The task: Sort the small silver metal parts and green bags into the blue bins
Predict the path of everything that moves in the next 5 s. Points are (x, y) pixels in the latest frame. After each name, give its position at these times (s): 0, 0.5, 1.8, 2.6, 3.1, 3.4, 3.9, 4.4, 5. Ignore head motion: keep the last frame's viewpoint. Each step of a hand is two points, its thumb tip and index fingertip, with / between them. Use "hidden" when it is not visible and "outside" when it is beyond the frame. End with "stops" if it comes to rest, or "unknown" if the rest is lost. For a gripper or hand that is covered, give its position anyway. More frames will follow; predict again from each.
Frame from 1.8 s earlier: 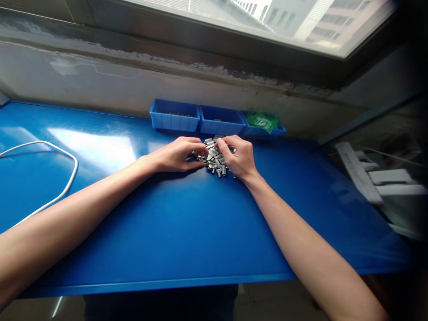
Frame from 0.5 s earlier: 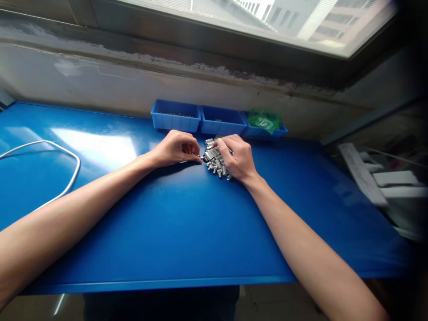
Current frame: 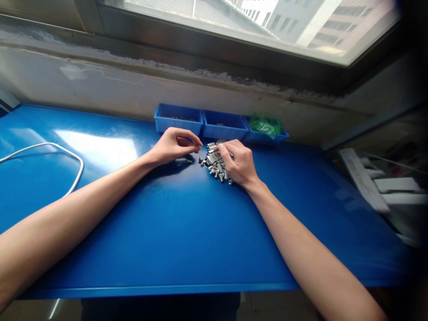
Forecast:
small silver screw: (200, 147) (188, 122) hidden hidden hidden hidden hidden hidden hidden
small silver screw: hidden (197, 169) (202, 154) (196, 131) hidden hidden hidden hidden hidden
small silver screw: hidden hidden hidden (200, 166) (200, 166) (200, 164) (201, 161) (200, 152) (198, 141)
left hand: (202, 148)/(201, 145) (188, 126)/(191, 121) (202, 157)/(205, 154) (199, 133)/(194, 136) (188, 110)/(186, 102) (207, 169)/(201, 154) (203, 166)/(199, 159) (201, 156)/(203, 152) (201, 145)/(199, 141)

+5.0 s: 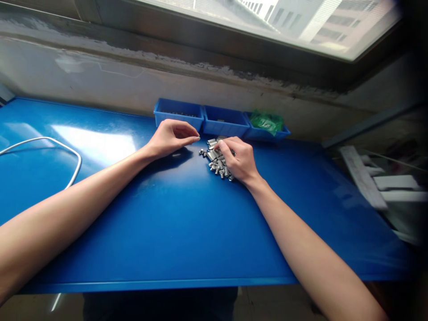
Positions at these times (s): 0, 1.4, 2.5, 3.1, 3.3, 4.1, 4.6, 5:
small silver screw: hidden hidden (205, 154) (205, 152) (204, 153) (200, 130) hidden hidden
left hand: (202, 141)/(199, 138) (203, 153)/(203, 152) (203, 139)/(206, 128) (205, 156)/(208, 155) (204, 156)/(205, 155) (204, 138)/(202, 128) (203, 136)/(205, 117) (207, 161)/(214, 159)

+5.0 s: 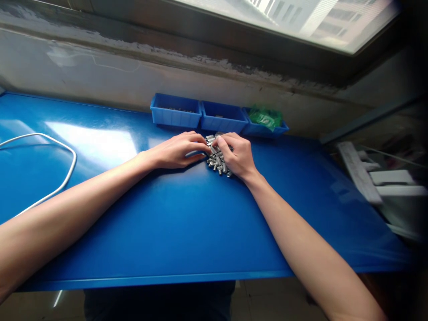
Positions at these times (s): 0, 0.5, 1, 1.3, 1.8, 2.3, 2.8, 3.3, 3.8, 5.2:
silver metal cylinder: hidden (205, 154) (201, 140) (202, 137) (211, 129) (232, 124) hidden hidden hidden hidden
silver metal cylinder: hidden hidden hidden hidden hidden hidden (194, 147) (199, 134) (202, 141) hidden
left hand: (205, 158)/(212, 155) (204, 154)/(204, 152) (203, 136)/(204, 138) (205, 137)/(199, 130) (206, 137)/(203, 136) (205, 158)/(215, 154) (203, 152)/(203, 149) (205, 135)/(197, 136) (207, 145)/(194, 139) (204, 142)/(203, 136)
right hand: (217, 136)/(211, 148) (217, 137)/(212, 148) (217, 138)/(212, 146) (207, 145)/(206, 135) (213, 129)/(215, 130) (232, 123)/(228, 126) (223, 135)/(220, 140) (215, 142)/(212, 137) (198, 146)/(199, 143) (228, 129)/(225, 126)

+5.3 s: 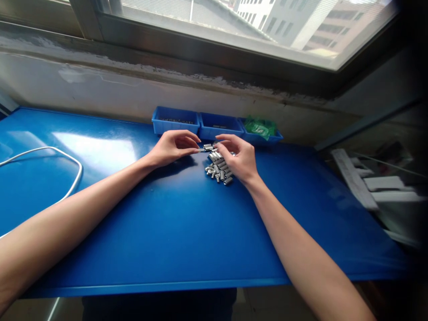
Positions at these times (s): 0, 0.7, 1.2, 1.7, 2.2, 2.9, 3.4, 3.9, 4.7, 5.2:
silver metal cylinder: (203, 150) (200, 150) (228, 124) hidden hidden hidden hidden hidden hidden hidden
silver metal cylinder: hidden hidden hidden (203, 151) (199, 154) (200, 147) (212, 134) (229, 126) hidden hidden
silver metal cylinder: hidden hidden hidden (207, 146) (207, 146) (207, 146) (207, 146) (207, 146) (197, 148) (198, 148)
left hand: (202, 152)/(199, 144) (204, 150)/(198, 150) (203, 161)/(212, 156) (200, 157)/(205, 154) (199, 155)/(200, 157) (202, 143)/(194, 144) (201, 146)/(206, 143) (202, 160)/(209, 154) (198, 152)/(200, 149) (202, 145)/(196, 142)
right hand: (216, 145)/(214, 139) (200, 156)/(200, 150) (225, 123)/(227, 122) (229, 139)/(225, 137) (217, 148)/(213, 146) (206, 153)/(205, 144) (214, 135)/(215, 132) (231, 127)/(226, 126) (215, 149)/(210, 148) (208, 154)/(206, 148)

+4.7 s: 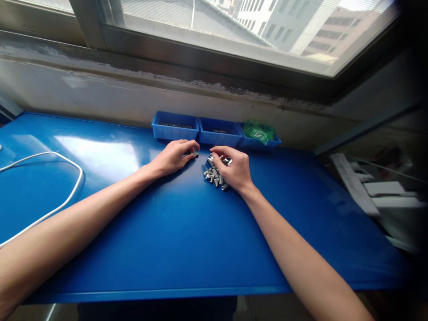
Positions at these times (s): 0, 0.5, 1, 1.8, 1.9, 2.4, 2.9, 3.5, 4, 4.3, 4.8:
small silver screw: hidden hidden hidden hidden hidden hidden hidden hidden hidden (205, 161) (198, 149)
left hand: (197, 156)/(199, 153) (200, 150)/(195, 146) (202, 152)/(200, 152) (188, 142)/(192, 130) (187, 142)/(192, 131) (182, 141)/(189, 131) (184, 138)/(190, 130) (209, 160)/(212, 147) (213, 178)/(211, 165) (207, 163)/(204, 160) (201, 148)/(199, 143)
right hand: (214, 154)/(209, 152) (207, 158)/(205, 152) (204, 157)/(204, 153) (217, 141)/(213, 132) (217, 141)/(213, 133) (217, 143)/(214, 135) (215, 144)/(213, 132) (235, 139)/(231, 140) (232, 142)/(224, 141) (221, 152)/(218, 146) (220, 141)/(213, 139)

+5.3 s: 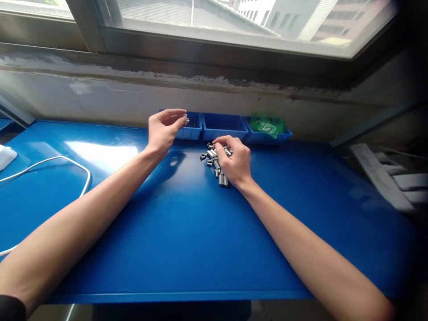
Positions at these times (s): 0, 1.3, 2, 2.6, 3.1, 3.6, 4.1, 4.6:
silver metal cylinder: hidden (216, 147) (228, 126) hidden hidden hidden hidden hidden
small silver screw: hidden hidden hidden hidden (201, 140) (195, 133) hidden hidden
left hand: (190, 119)/(186, 113) (199, 151)/(206, 148) (196, 149)/(210, 142) (201, 150)/(205, 146) (202, 144)/(204, 140) (201, 131)/(196, 135) (187, 114)/(186, 106) (205, 151)/(208, 147)
right hand: (218, 144)/(213, 145) (217, 148)/(214, 141) (229, 125)/(232, 126) (228, 139)/(224, 139) (225, 140)/(221, 140) (224, 141)/(220, 142) (221, 145)/(217, 145) (219, 149)/(214, 145)

